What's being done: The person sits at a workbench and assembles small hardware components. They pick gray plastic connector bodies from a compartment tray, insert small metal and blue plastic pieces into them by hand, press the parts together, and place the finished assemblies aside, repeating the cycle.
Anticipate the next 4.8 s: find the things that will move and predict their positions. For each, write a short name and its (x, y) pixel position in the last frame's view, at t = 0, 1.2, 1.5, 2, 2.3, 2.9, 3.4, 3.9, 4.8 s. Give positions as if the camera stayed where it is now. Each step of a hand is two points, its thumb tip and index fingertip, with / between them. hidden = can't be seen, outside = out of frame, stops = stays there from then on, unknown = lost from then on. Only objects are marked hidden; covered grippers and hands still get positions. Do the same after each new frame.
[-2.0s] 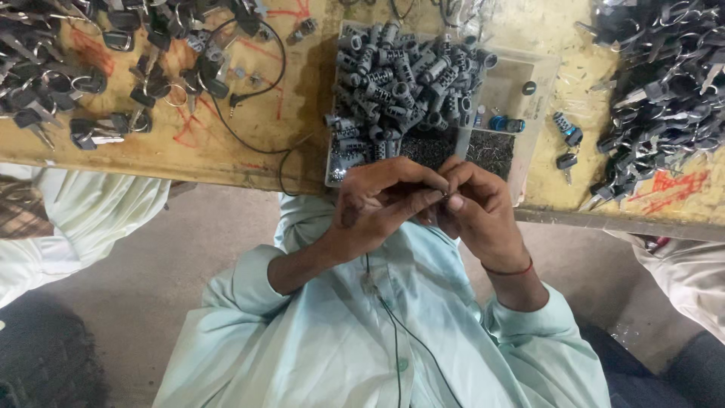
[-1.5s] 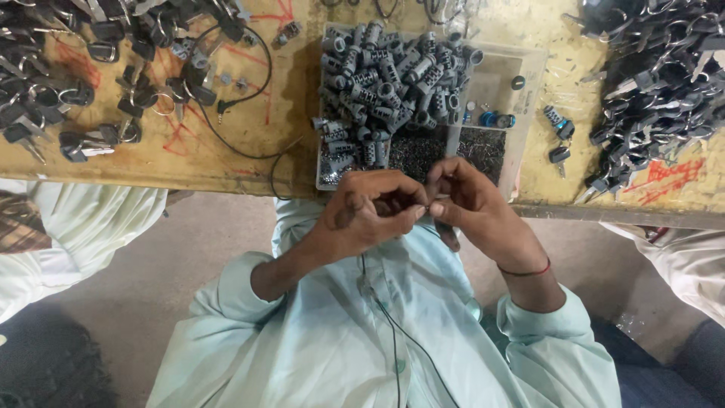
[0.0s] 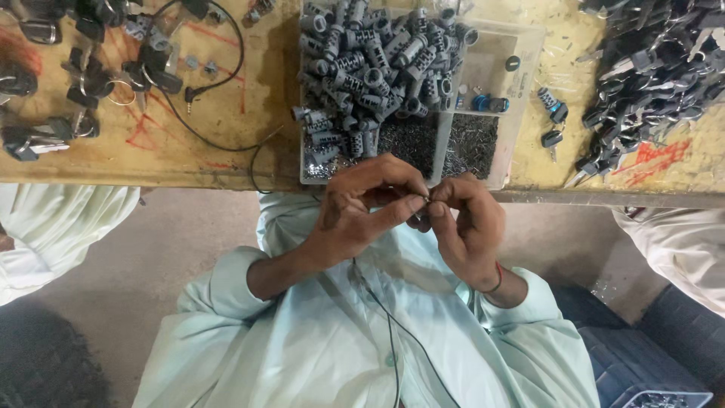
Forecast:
gray lock cylinder: (421, 211) (430, 195) (415, 191) (422, 197) (426, 199) (424, 202) (427, 210) (431, 187) (416, 194)
blue lock cap: (512, 63) (512, 63) (512, 63) (512, 63) (512, 63) (512, 63) (512, 63) (512, 63) (552, 77)
left hand: (413, 202)/(418, 192) (420, 203)/(414, 201) (415, 197)/(408, 187) (409, 197)/(412, 187) (416, 199)/(409, 193) (414, 203)/(409, 197) (410, 206)/(407, 206) (425, 212)/(422, 187) (411, 213)/(418, 204)
right hand: (436, 202)/(440, 196) (438, 190)/(430, 179) (444, 197)/(425, 177) (428, 209)/(441, 194) (428, 207)/(444, 194) (426, 207)/(442, 200) (435, 214)/(444, 199) (430, 195)/(442, 187) (556, 71)/(551, 78)

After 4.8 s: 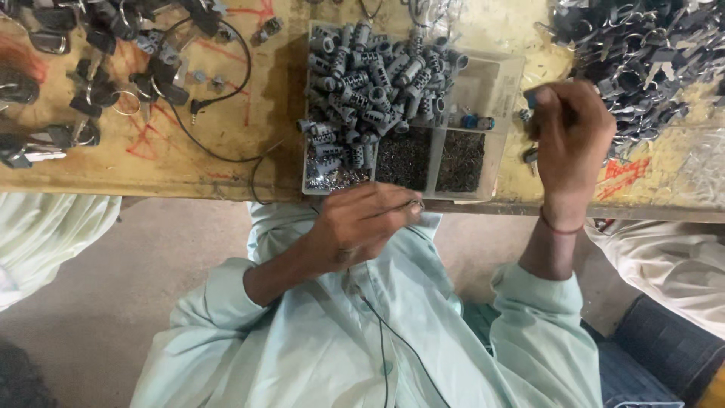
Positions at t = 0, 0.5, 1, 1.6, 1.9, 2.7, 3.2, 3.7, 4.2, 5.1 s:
gray lock cylinder: (412, 204) (418, 211) (417, 206) (416, 207) (410, 188) hidden hidden hidden hidden hidden
blue lock cap: (531, 100) (425, 209) (431, 209) (429, 208) (420, 188) hidden hidden hidden hidden hidden
pair of black keys on a ring with a blue-capped cylinder: (530, 134) (530, 134) (535, 140) (498, 179) (443, 178) hidden hidden hidden hidden hidden
left hand: (407, 223)/(415, 213) (409, 232)/(424, 212) (425, 218)/(429, 197) (417, 213)/(424, 186) (419, 206)/(419, 181) (313, 195)/(323, 178) (327, 194)/(329, 178) (324, 195)/(336, 179) (350, 190)/(351, 179) (411, 187)/(417, 173)
right hand: (534, 95)/(530, 101) (427, 218)/(432, 197) (527, 157)/(549, 151) (465, 199)/(501, 188) (414, 225)/(439, 189) (408, 176)/(415, 167) (402, 178)/(408, 167) (403, 177)/(412, 167) (427, 170)/(431, 165) (432, 181)/(428, 183)

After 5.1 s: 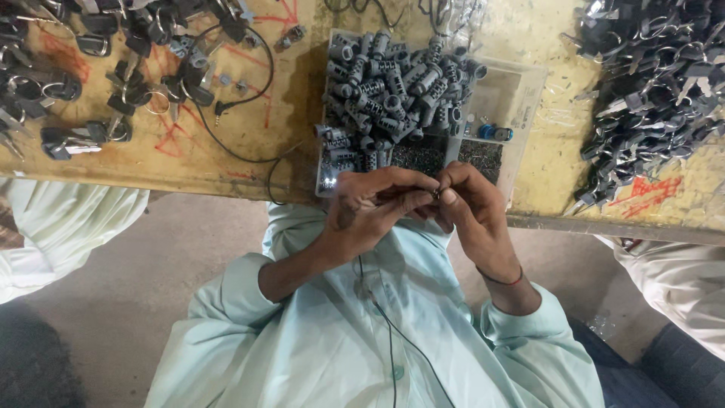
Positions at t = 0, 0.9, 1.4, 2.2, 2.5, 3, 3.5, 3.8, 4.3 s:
gray lock cylinder: (433, 199) (423, 197) (412, 195) (404, 207) (402, 202) (410, 211) (417, 217) (420, 217) (409, 232)
left hand: (424, 196)/(431, 182) (413, 196)/(423, 183) (410, 195)/(415, 181) (412, 214)/(414, 205) (411, 207)/(414, 199) (406, 208)/(413, 201) (415, 214)/(418, 205) (416, 216)/(419, 207) (405, 230)/(411, 223)
right hand: (446, 191)/(442, 193) (440, 192)/(440, 179) (425, 197)/(427, 188) (469, 185)/(477, 175) (476, 185)/(482, 177) (426, 217)/(428, 212) (429, 218)/(434, 211) (428, 216)/(436, 208) (416, 233)/(424, 226)

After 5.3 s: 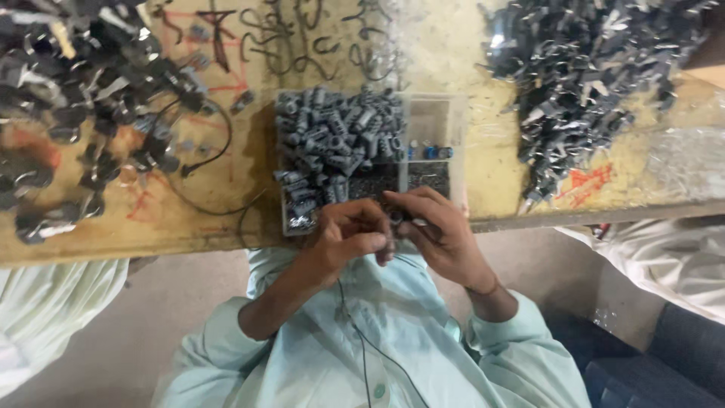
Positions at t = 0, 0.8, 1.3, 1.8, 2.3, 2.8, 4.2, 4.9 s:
gray lock cylinder: (395, 214) (375, 236) (395, 236) (390, 243) (390, 241) (391, 240) (393, 255) (418, 311)
left hand: (380, 238)/(383, 235) (373, 247)/(365, 247) (384, 244)/(380, 224) (393, 252)/(394, 240) (395, 250)/(392, 242) (395, 248)/(394, 240) (395, 266)/(395, 257) (393, 333)/(419, 324)
right hand: (409, 226)/(394, 201) (403, 242)/(383, 230) (391, 243)/(386, 213) (416, 148)/(415, 137) (427, 145)/(418, 137) (449, 120)/(445, 106) (446, 119)/(447, 118) (423, 162)/(422, 156)

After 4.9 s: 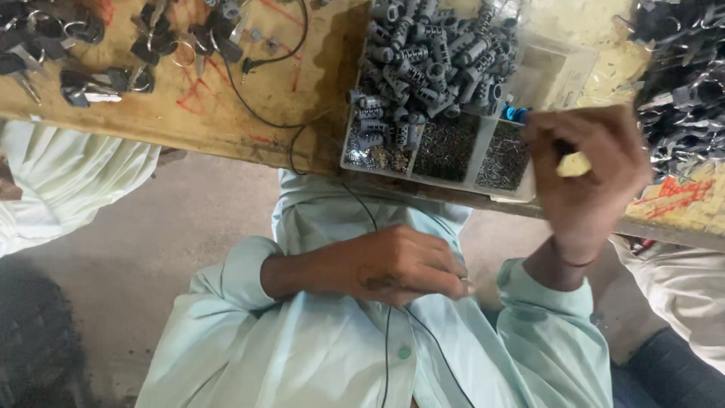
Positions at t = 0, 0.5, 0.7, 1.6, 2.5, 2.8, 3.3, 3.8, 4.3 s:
gray lock cylinder: (462, 282) (458, 265) (458, 263) (454, 186) (441, 202) (448, 207) (438, 215) (446, 225) (584, 114)
blue lock cap: hidden hidden hidden (473, 188) (450, 205) (458, 211) (447, 219) (451, 231) (584, 125)
pair of black keys on a ring: hidden hidden hidden hidden (640, 150) (628, 195) (467, 222) (471, 236) (588, 145)
left hand: (429, 297)/(462, 295) (445, 281)/(460, 274) (443, 278)/(459, 272) (440, 208)/(449, 196) (453, 215)/(466, 193) (458, 217)/(476, 196) (439, 226)/(454, 209) (448, 236)/(448, 203) (356, 175)/(365, 153)
right hand: (518, 122)/(522, 114) (504, 119)/(504, 109) (505, 116)/(504, 104) (485, 193)/(486, 175) (628, 137)/(643, 125) (671, 188)/(640, 183) (464, 229)/(477, 183) (439, 279)/(485, 191) (514, 155)/(522, 142)

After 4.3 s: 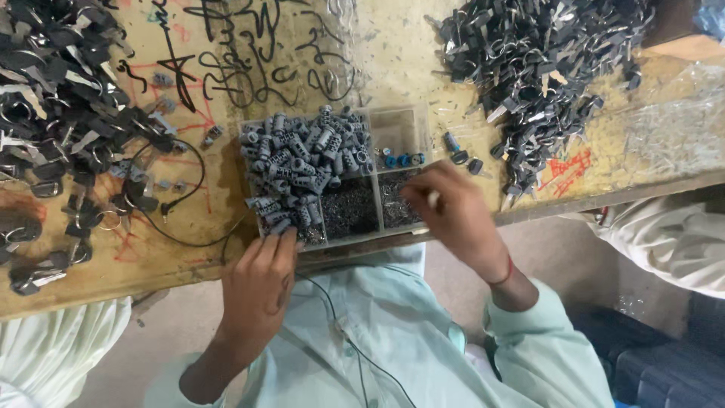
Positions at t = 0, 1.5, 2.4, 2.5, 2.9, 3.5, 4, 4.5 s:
gray lock cylinder: hidden (367, 228) (364, 232) (366, 233) (355, 242) (368, 250) (380, 256) (372, 255)
left hand: (291, 258)/(292, 237) (354, 237)/(356, 222) (363, 234)/(356, 217) (364, 235)/(358, 221) (365, 241)/(364, 232) (372, 249)/(371, 243) (375, 244)/(380, 236) (370, 256)/(372, 247)
right hand: (413, 193)/(414, 180) (379, 222)/(361, 224) (379, 225)/(374, 224) (378, 226)/(377, 217) (407, 216)/(411, 204) (408, 218)/(407, 207) (389, 249)/(393, 241) (387, 256)/(385, 250)

